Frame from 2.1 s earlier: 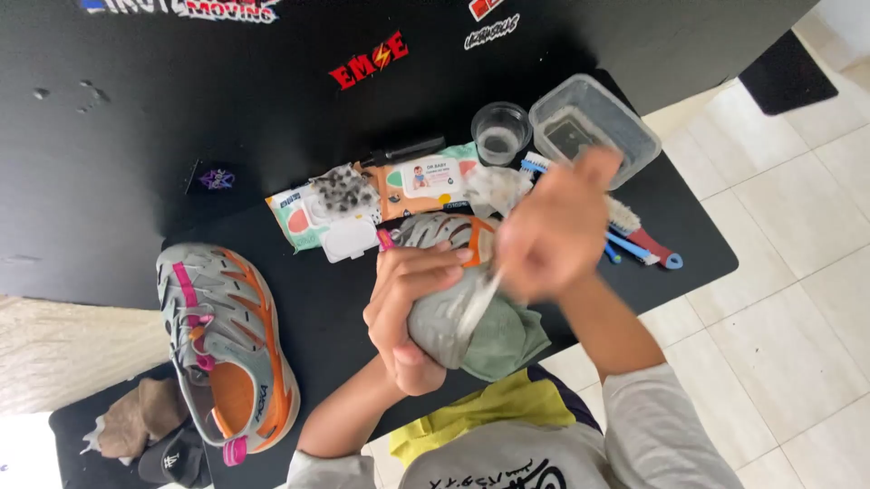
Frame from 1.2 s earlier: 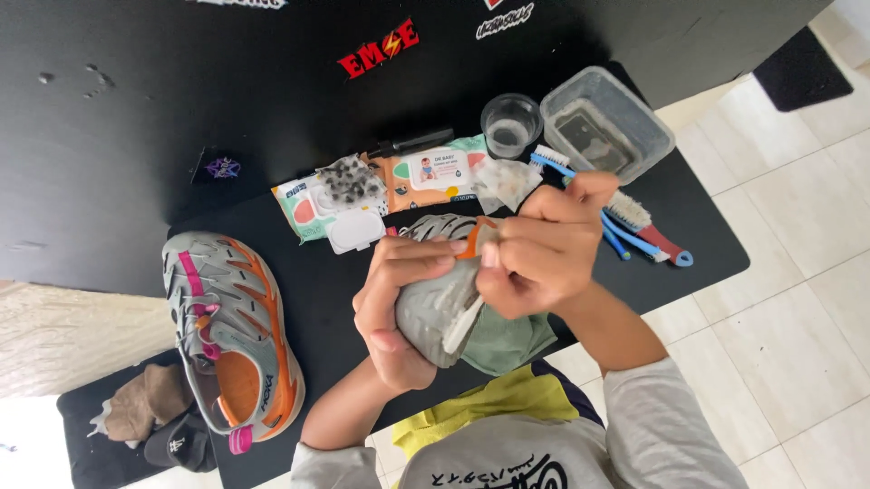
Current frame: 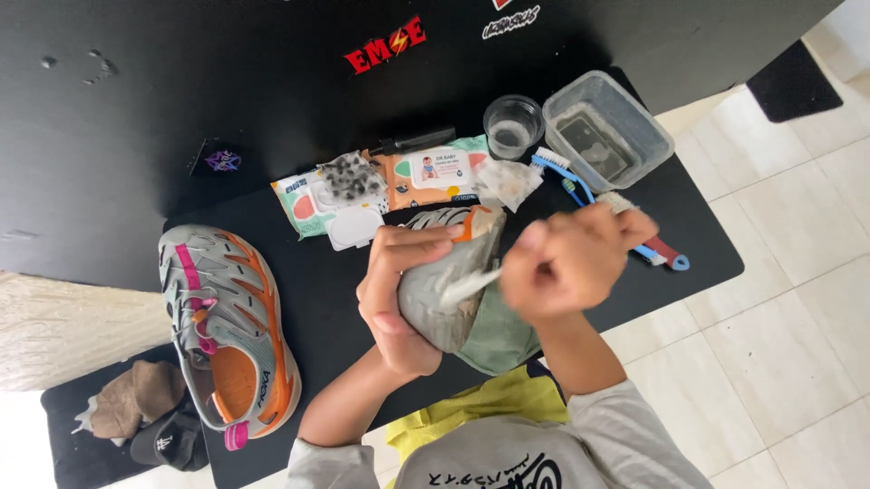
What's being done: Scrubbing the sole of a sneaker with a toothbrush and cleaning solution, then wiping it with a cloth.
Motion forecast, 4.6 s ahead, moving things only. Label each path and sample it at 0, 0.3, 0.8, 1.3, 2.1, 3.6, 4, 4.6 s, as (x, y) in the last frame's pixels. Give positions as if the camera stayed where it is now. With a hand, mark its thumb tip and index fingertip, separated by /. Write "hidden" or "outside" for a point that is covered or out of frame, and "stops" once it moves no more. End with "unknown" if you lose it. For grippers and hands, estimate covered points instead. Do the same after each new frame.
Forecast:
grey and orange sneaker: (446, 274) (441, 277) (446, 270) (439, 270) (437, 270) (412, 272) (407, 282) (414, 278)
white toothbrush: (498, 273) (545, 217) (522, 208) (490, 262) (463, 316) (555, 141) (433, 341) (419, 356)
left hand: (371, 323)/(456, 247) (353, 321)/(445, 245) (361, 313)/(450, 240) (354, 312)/(446, 239) (361, 307)/(453, 239) (306, 269)/(412, 225) (325, 286)/(431, 241) (323, 290)/(435, 239)
right hand: (537, 222)/(537, 270) (566, 163)/(563, 205) (544, 161)/(553, 205) (508, 202)/(527, 243) (578, 181)/(577, 209) (567, 89)/(581, 126) (550, 216)/(525, 250) (416, 305)/(455, 316)

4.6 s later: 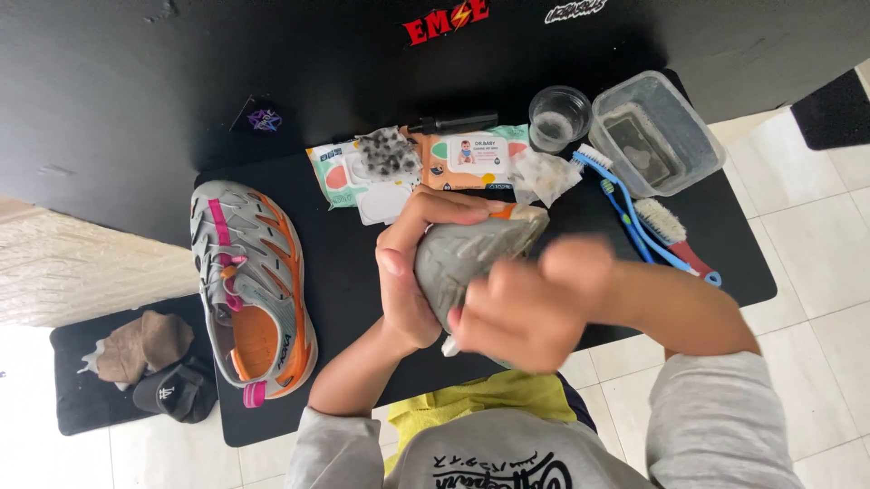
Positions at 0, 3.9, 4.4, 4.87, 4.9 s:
white toothbrush: (457, 338) (497, 290) (510, 256) (488, 317) (493, 300)
right hand: (461, 287)/(495, 302) (522, 238)/(549, 254) (678, 136)/(613, 171) (508, 280)/(520, 275) (515, 255)/(535, 259)

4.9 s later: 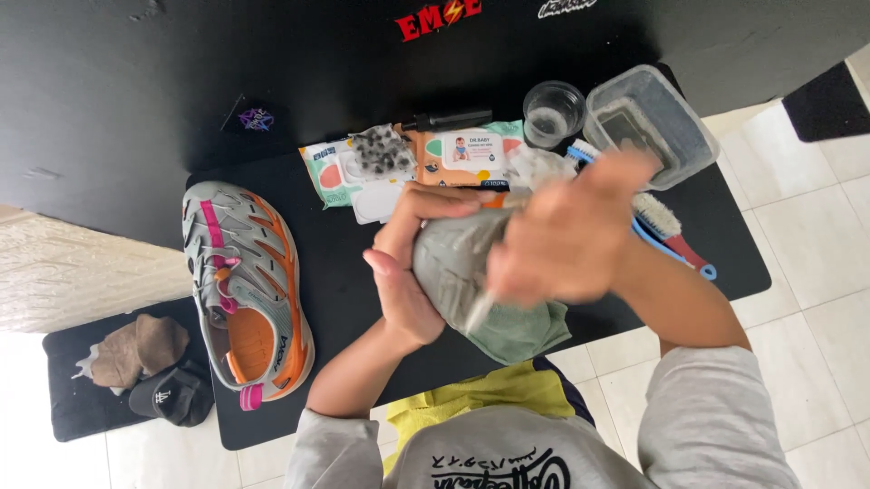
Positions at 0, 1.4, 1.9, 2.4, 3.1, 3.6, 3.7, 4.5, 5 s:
grey and orange sneaker: (462, 258) (469, 260) (469, 264) (469, 260) (472, 258) (465, 250) (451, 236) (452, 227) (427, 233)
white toothbrush: (489, 297) (488, 316) (487, 321) (507, 278) (504, 296) (582, 250) (563, 254) (661, 339) (495, 274)
light green cloth: (522, 329) (522, 329) (522, 329) (522, 329) (522, 329) (522, 329) (522, 329) (543, 316) (481, 247)
left hand: (370, 260)/(472, 219) (371, 265)/(476, 222) (376, 272)/(478, 226) (374, 264)/(477, 220) (375, 268)/(478, 224) (352, 242)/(462, 204) (323, 208)/(436, 182) (322, 176)/(442, 163) (333, 206)/(440, 180)
right hand: (511, 252)/(531, 256) (550, 239)/(561, 268) (600, 249)/(599, 244) (529, 244)/(560, 243) (529, 249)/(563, 263) (605, 195)/(631, 237) (562, 260)/(576, 250) (564, 344)/(587, 279) (439, 259)/(464, 208)

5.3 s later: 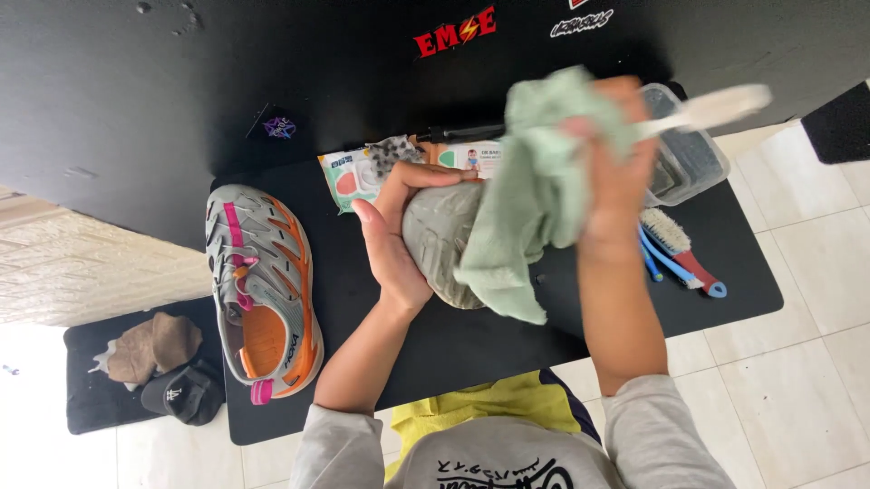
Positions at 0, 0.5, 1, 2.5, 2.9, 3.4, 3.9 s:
grey and orange sneaker: (449, 240) (438, 249) (459, 258) (488, 216) (503, 193) (500, 193) (467, 187)
white toothbrush: (669, 122) (531, 232) (633, 291) hidden (622, 136) (636, 153) (671, 99)
light green cloth: (537, 183) (481, 216) (548, 218) (574, 193) (574, 215) stops
left hand: (359, 204)/(455, 188) (367, 220)/(448, 213) (370, 236)/(477, 199) (550, 262)/(478, 169) (515, 239)/(472, 131) (516, 227)/(480, 125) (478, 215)/(455, 119)
right hand: (562, 132)/(582, 114) (481, 191)/(500, 170) (513, 232)/(547, 184) (531, 221)/(545, 189) (630, 159)/(626, 143) (668, 161)/(656, 156) (691, 146)/(678, 105)

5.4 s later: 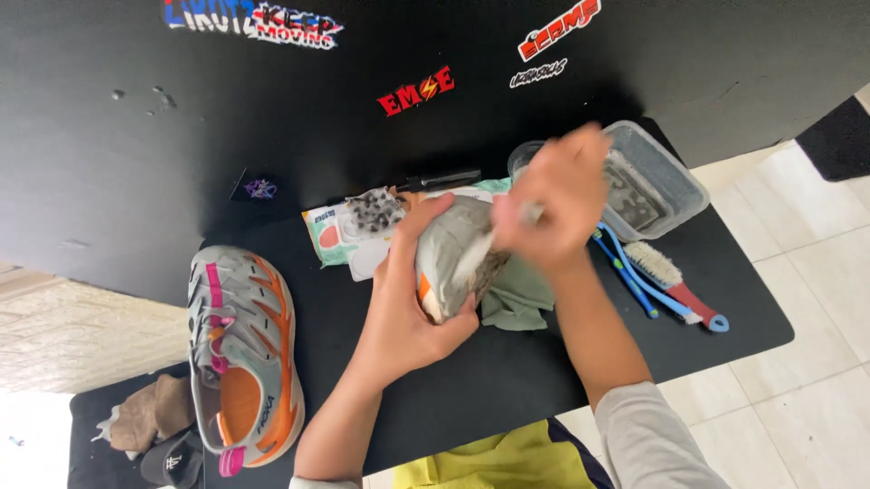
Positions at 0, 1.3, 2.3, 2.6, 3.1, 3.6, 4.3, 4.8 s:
grey and orange sneaker: (457, 255) (471, 278) (482, 302) (480, 304) (461, 282) stops
white toothbrush: (498, 234) (509, 247) (509, 322) (505, 329) (533, 240) (502, 257) (515, 247) (506, 258)
left hand: (470, 300)/(450, 203) (480, 317)/(461, 228) (505, 340)/(499, 257) (501, 342)/(497, 257) (467, 318)/(456, 224) (471, 322)/(465, 233) (476, 326)/(466, 241) (475, 318)/(465, 233)
right hand: (501, 200)/(511, 225) (519, 206)/(540, 240) (532, 258)/(548, 277) (531, 263)/(552, 290) (512, 256)/(542, 228) (472, 289)/(510, 251) (488, 259)/(507, 267) (482, 257)/(515, 265)

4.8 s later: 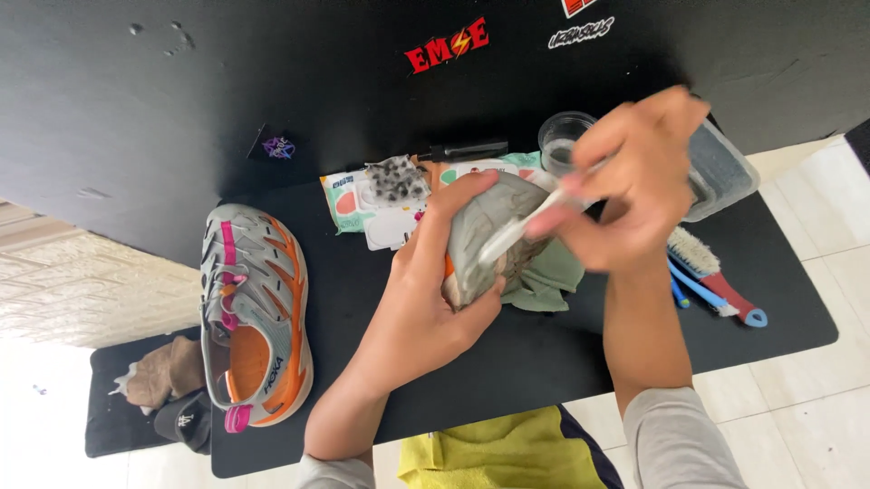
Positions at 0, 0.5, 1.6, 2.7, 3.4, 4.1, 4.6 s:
grey and orange sneaker: (489, 238) (488, 237) (480, 228) (427, 238) (433, 239) (436, 251) (439, 251)
white toothbrush: (537, 215) (511, 250) (634, 80) (530, 165) (506, 188) (489, 243) (494, 232)
left hand: (497, 279)/(494, 182) (491, 289)/(490, 190) (479, 272)/(462, 172) (413, 257)/(396, 160) (437, 282)/(402, 161) (436, 298)/(415, 185) (440, 301)/(420, 187)
right hand: (509, 212)/(545, 224) (498, 256)/(527, 240) (602, 82)/(628, 104) (503, 179)/(543, 150) (469, 214)/(513, 184) (468, 258)/(513, 225) (469, 248)/(520, 216)

